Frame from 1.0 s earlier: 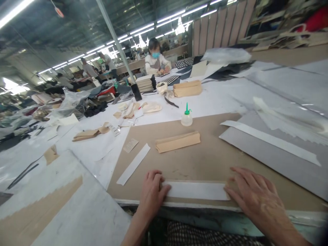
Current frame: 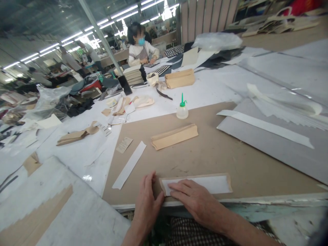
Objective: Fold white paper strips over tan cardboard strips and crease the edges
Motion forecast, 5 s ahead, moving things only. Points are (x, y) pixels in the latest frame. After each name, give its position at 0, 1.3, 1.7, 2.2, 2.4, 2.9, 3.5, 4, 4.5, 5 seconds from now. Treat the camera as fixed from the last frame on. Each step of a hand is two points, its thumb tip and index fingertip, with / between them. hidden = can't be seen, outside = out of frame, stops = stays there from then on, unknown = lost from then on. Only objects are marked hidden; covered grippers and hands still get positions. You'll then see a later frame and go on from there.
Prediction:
left hand: (158, 191)/(156, 174) (159, 204)/(167, 191) (160, 203)/(168, 195) (157, 195)/(165, 188) (158, 194)/(165, 186) (158, 195)/(165, 187) (161, 185)/(163, 182) (161, 184)/(163, 182) (162, 186)/(165, 182) (161, 188)/(164, 184)
right hand: (184, 198)/(170, 194) (183, 198)/(167, 193) (183, 198)/(170, 194) (182, 198)/(167, 190) (182, 199)/(167, 190) (175, 197)/(165, 185) stops

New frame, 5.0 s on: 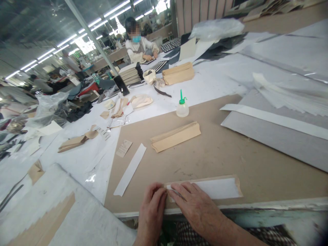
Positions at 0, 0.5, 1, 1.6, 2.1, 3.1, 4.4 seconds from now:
tan strip lined with white paper: (204, 189) (204, 190) (205, 189) (204, 191) (200, 198) (193, 197) (195, 200)
left hand: (163, 195)/(166, 191) (164, 194)/(167, 190) (164, 200)/(169, 191) (165, 200)/(164, 194) (171, 208)/(170, 193) (160, 195)/(164, 197) (175, 205)/(178, 190)
right hand: (180, 204)/(168, 191) (179, 204)/(168, 191) (180, 204)/(168, 192) (180, 198)/(176, 186) (182, 206)/(178, 194) (174, 192)/(171, 195) (200, 192)/(194, 191)

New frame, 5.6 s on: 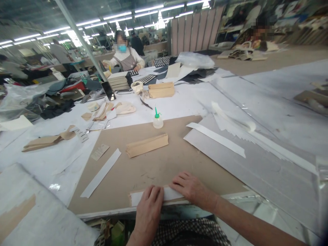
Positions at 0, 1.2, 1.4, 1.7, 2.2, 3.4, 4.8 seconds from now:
tan strip lined with white paper: (160, 195) (159, 196) (160, 195) (162, 194) (161, 197) (170, 209) (169, 204)
left hand: (159, 197)/(164, 190) (174, 191)/(180, 185) (174, 193)/(181, 184) (171, 195)/(175, 185) (155, 202)/(154, 190) (163, 213)/(169, 211) (160, 212)/(164, 208)
right hand: (174, 190)/(171, 187) (186, 192)/(182, 184) (187, 193)/(182, 183) (189, 195)/(181, 185) (185, 200)/(181, 188) (180, 213)/(174, 216) (171, 209)/(168, 213)

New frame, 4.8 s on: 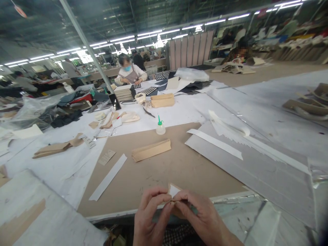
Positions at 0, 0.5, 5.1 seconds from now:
tan strip lined with white paper: (175, 197) (177, 191) hidden
left hand: (168, 205)/(171, 200) (164, 201)/(167, 199) outside

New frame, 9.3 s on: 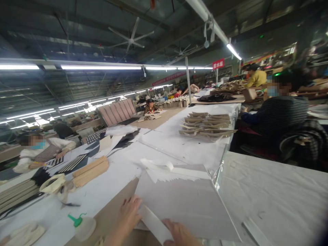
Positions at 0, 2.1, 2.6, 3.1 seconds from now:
long white paper strip: (156, 226) (151, 237) (157, 243) (160, 224)
right hand: (170, 240)/(162, 227) (155, 243)/(152, 240) (153, 242)/(155, 241) (150, 242)/(152, 233)

